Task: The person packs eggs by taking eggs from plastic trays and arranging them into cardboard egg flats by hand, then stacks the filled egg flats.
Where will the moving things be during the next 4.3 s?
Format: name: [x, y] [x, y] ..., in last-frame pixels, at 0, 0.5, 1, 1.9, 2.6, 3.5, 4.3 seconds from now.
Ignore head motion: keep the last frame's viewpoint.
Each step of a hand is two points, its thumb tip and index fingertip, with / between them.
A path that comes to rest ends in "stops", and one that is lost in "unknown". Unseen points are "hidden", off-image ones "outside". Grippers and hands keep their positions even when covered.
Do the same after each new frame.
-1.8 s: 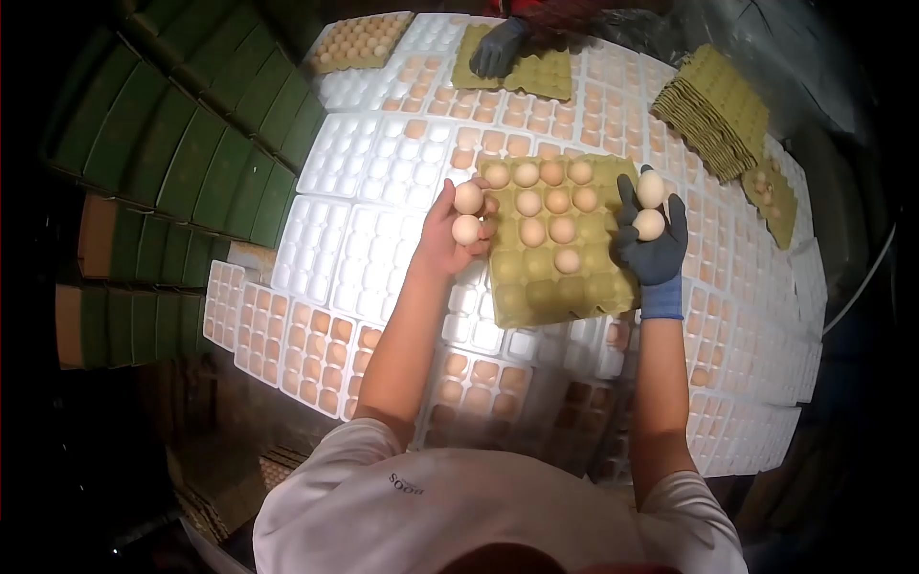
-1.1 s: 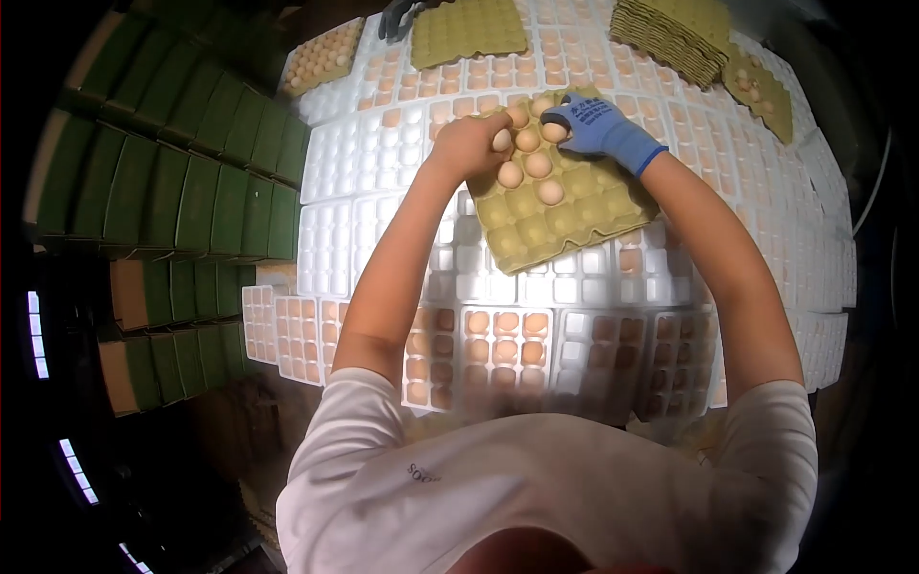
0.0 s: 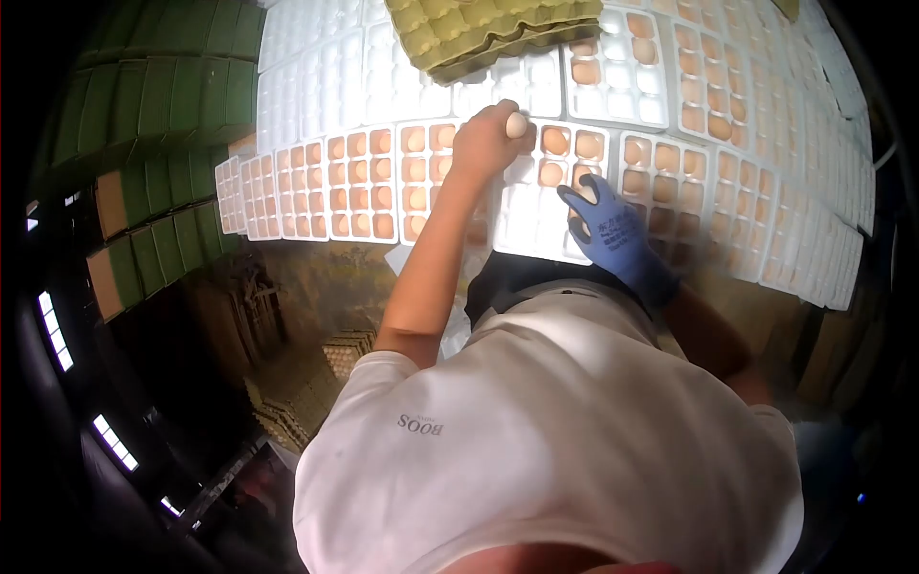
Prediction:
pair of brown eggs: hidden hidden hidden outside outside outside [492, 229]
left hand: [529, 133]/[516, 115] [517, 205]/[511, 188] [528, 226]/[525, 198] [452, 16]/outside outside outside [477, 206]/[498, 213]
right hand: [578, 221]/[563, 191] [573, 233]/[558, 199] [566, 264]/[549, 237] [550, 251]/[545, 214] outside outside [716, 292]/[703, 275]

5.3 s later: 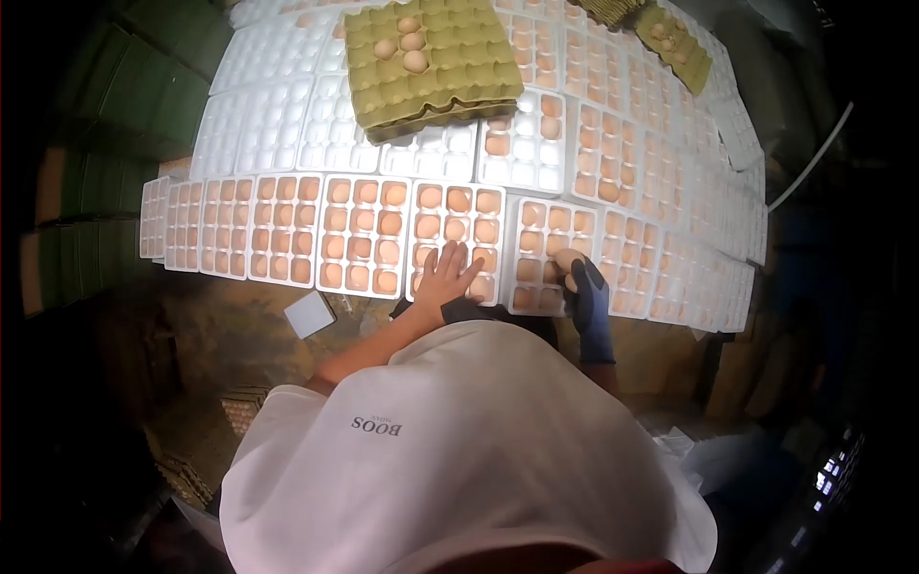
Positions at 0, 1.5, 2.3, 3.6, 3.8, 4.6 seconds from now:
green cardboard egg flat: [432, 60] [432, 60] [432, 60] [432, 60] [432, 60] [470, 21]
left hand: [481, 300]/[480, 260] [375, 81]/[369, 45] [390, 41]/[415, 20] [544, 142]/[543, 119] [546, 143]/[538, 110] outside
right hand: [577, 263]/[567, 261] [397, 81]/[417, 41] [406, 38]/[423, 38] [618, 193]/[624, 175] [626, 220]/[631, 205] [547, 73]/[547, 67]

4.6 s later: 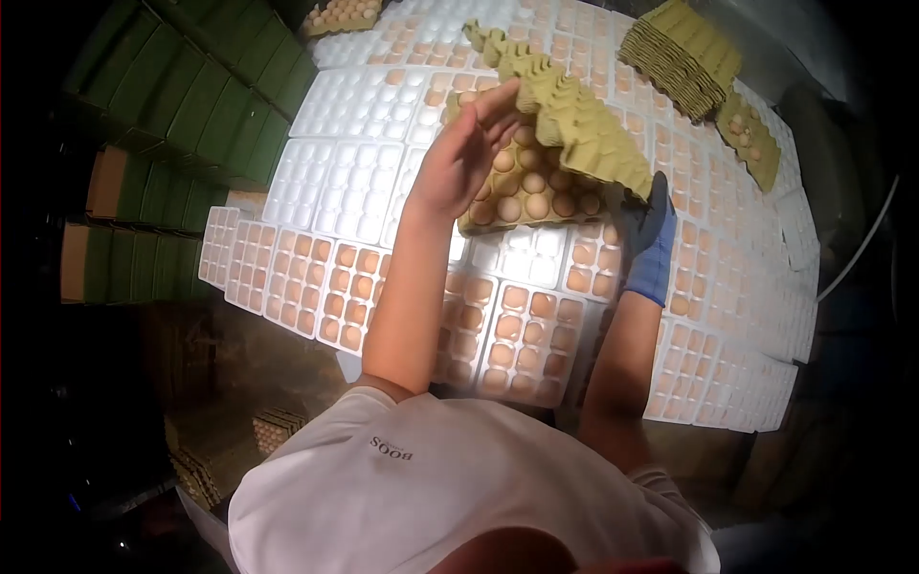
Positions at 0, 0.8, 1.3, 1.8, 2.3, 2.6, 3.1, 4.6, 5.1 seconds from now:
green cardboard egg flat: [572, 118] [701, 70] [695, 46] stops
left hand: [463, 99]/[516, 88] [465, 198]/[463, 179] [473, 192]/[475, 175] [494, 230]/[476, 191] [482, 223]/[473, 207] [506, 277]/[486, 237] [515, 317]/[495, 274] unknown
right hand: [644, 191]/[642, 180] [739, 160]/[738, 137] [699, 163]/[689, 159] [582, 214]/[596, 188] [633, 207]/[642, 198] [646, 262]/[665, 246] [645, 339]/[677, 326] unknown

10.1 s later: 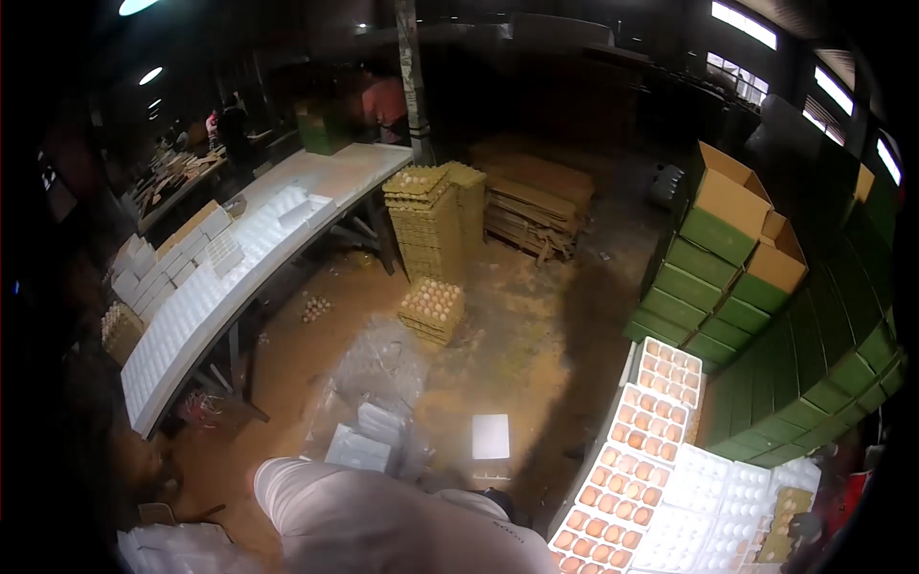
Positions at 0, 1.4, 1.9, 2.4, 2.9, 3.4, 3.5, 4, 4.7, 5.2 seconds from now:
left hand: [437, 523]/[434, 521] [640, 469]/[658, 448] [638, 471]/[655, 451] [635, 470]/[654, 450] [634, 465]/[653, 447] [634, 464]/[653, 447] [634, 464]/[653, 447] [637, 462]/[656, 445] [595, 487]/[608, 475] [626, 520]/[643, 500]
right hand: [614, 547]/[635, 541] outside outside outside stops

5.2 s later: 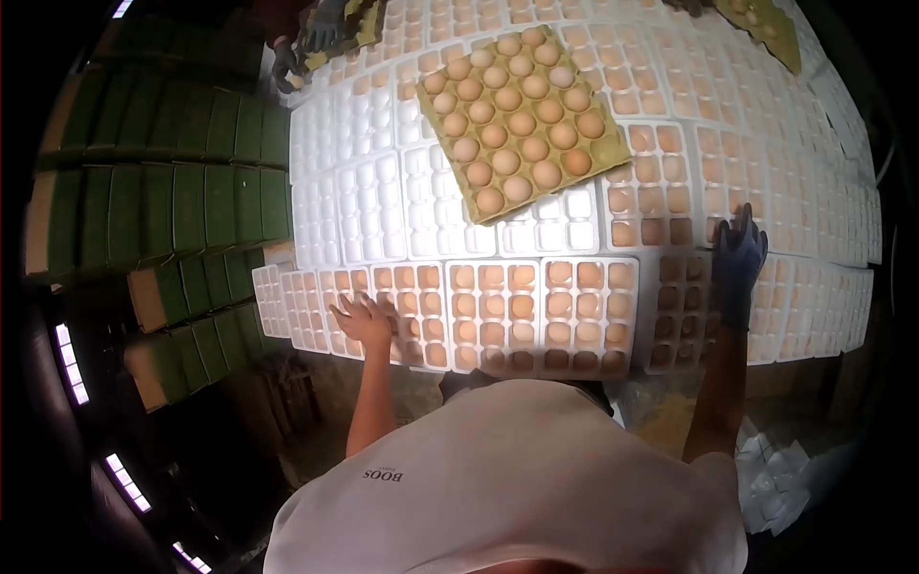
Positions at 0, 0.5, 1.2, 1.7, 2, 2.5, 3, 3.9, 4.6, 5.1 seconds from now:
green cardboard flat full of eggs: [517, 121] [521, 119] [621, 143] [695, 235] stops
pair of brown eggs: hidden hidden hidden hidden [646, 277] [633, 288] [662, 273] [666, 318] [526, 277] [510, 238]
pair of brown eggs: hidden hidden hidden hidden [720, 317] [718, 323] [762, 307] [768, 331] hidden hidden
left hand: [370, 299]/[344, 296] [449, 125]/[465, 133] [568, 151]/[542, 152] [658, 245]/[633, 210] [633, 317]/[646, 311] [642, 292]/[645, 282] [653, 286]/[662, 276] [664, 325]/[683, 323] [540, 287]/[528, 268] [511, 248]/[507, 230]
right hand: [722, 221]/[740, 206] [605, 105]/[612, 88] [715, 148]/[705, 139] [767, 275]/[767, 257] [713, 332]/[735, 311] [711, 333]/[727, 311] [754, 295]/[771, 282] [750, 323]/[762, 308] [715, 310]/[736, 277] [719, 306]/[731, 273]

